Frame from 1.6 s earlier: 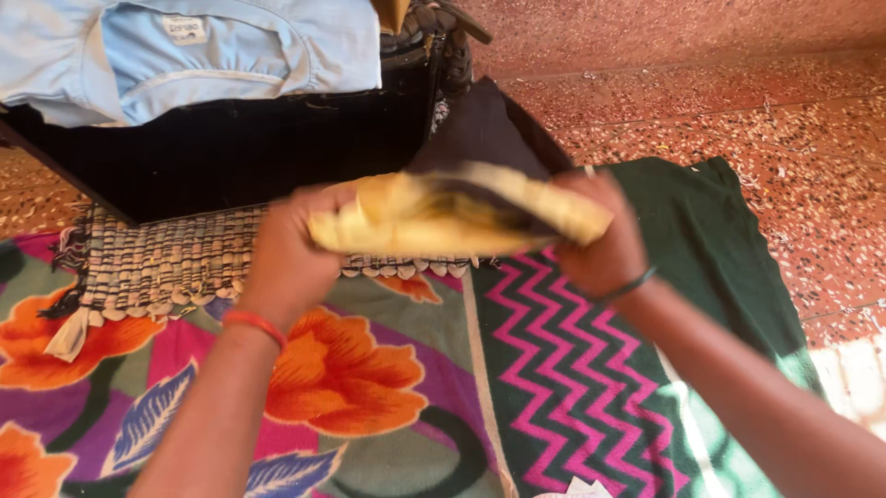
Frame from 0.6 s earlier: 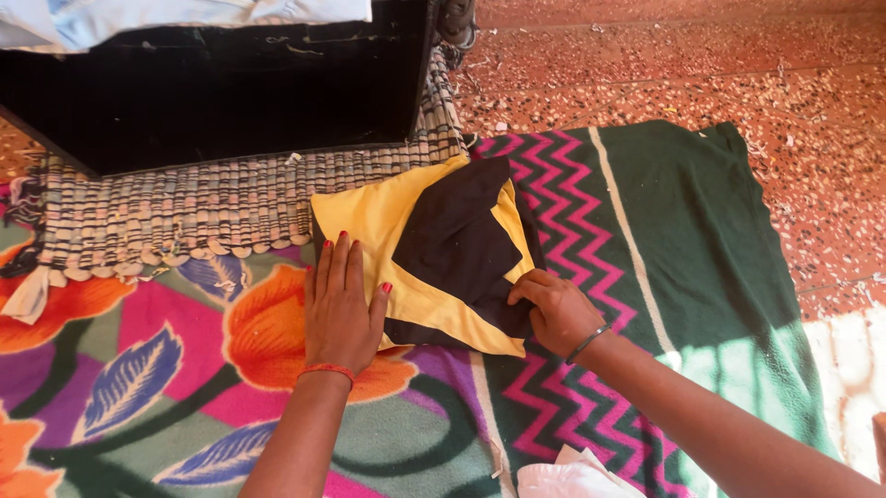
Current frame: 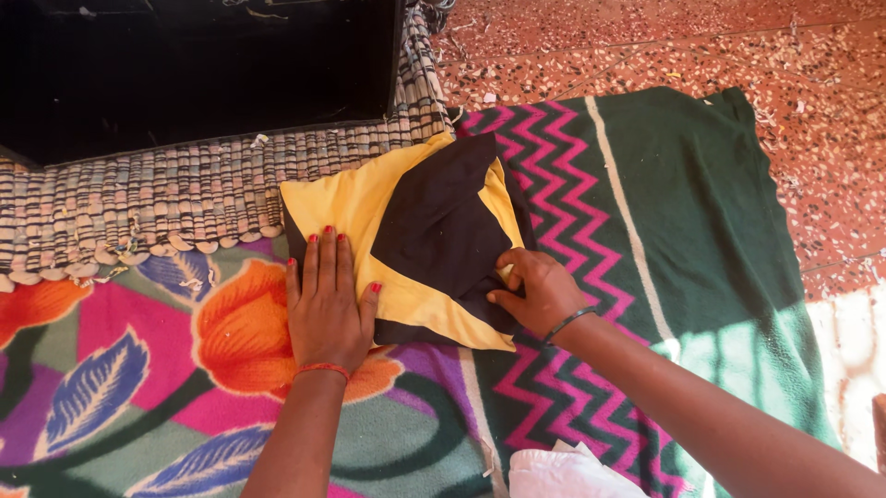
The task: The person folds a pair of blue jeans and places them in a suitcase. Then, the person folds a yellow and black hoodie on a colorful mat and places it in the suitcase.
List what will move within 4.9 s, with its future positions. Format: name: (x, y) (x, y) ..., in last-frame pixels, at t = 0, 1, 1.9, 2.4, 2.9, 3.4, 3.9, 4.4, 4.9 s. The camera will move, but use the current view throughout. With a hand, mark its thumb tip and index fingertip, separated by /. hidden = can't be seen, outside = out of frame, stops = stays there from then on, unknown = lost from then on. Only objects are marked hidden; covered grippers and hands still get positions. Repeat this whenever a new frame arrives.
left hand: (375, 281)/(339, 236) (375, 282)/(343, 235) (445, 260)/(424, 204) (446, 260)/(420, 204) (446, 260)/(418, 203) (455, 271)/(439, 212) (463, 282)/(445, 225) (478, 310)/(478, 297) (473, 323)/(481, 308)
right hand: (495, 295)/(501, 271) (518, 283)/(525, 272) (518, 293)/(522, 287) (495, 243)/(501, 237) (517, 249)/(520, 238) (530, 287)/(529, 277) (530, 282)/(536, 283) (538, 275)/(544, 279) (527, 280)/(535, 282)

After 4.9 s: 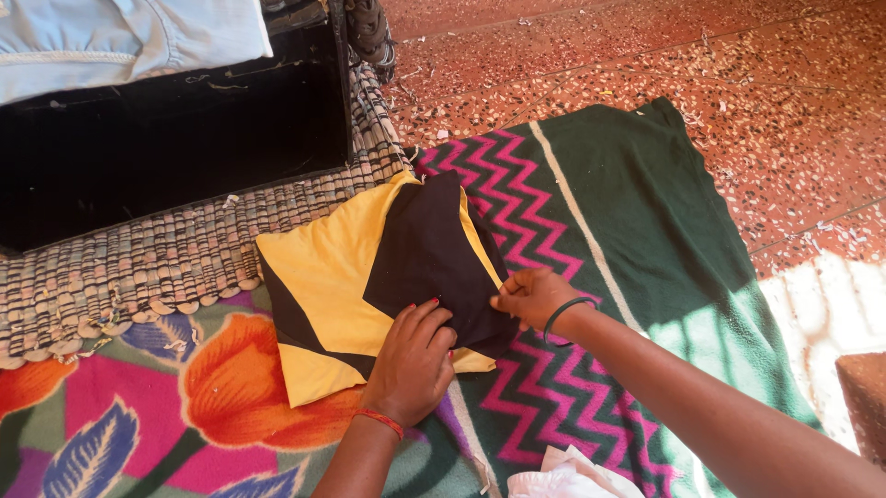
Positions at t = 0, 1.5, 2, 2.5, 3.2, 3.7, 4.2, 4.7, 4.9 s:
left hand: (445, 356)/(450, 340) (459, 321)/(441, 271) (460, 323)/(441, 264) (460, 322)/(442, 272) (459, 318)/(441, 270) (459, 321)/(444, 268) (458, 319)/(442, 267) (455, 312)/(421, 261) (454, 311)/(418, 261)
right hand: (495, 304)/(504, 305) (466, 244)/(476, 242) (502, 253)/(498, 266) (472, 215)/(483, 234) (481, 184)/(482, 194) (478, 179)/(486, 166) (499, 185)/(503, 182) (420, 253)/(414, 207) (457, 216)/(469, 177)

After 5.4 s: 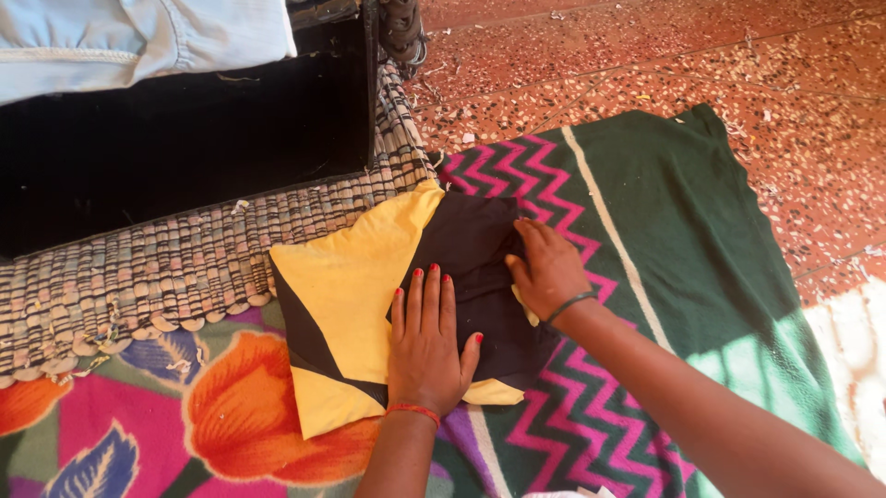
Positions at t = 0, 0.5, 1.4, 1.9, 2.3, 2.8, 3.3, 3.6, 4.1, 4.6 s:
left hand: (477, 334)/(443, 275) (464, 362)/(433, 295) (461, 382)/(449, 324) (467, 286)/(451, 252) (487, 315)/(439, 245) (495, 321)/(433, 248) (491, 332)/(434, 251) (489, 330)/(434, 253) (465, 381)/(461, 362) (467, 375)/(458, 352)
right hand: (508, 257)/(516, 224) (505, 313)/(519, 300) (531, 318)/(534, 306) (480, 352)/(476, 331) (477, 283)/(474, 247) (467, 257)/(474, 205) (473, 288)/(469, 237) (506, 297)/(507, 252) (516, 332)/(528, 321) (525, 346)/(524, 334)

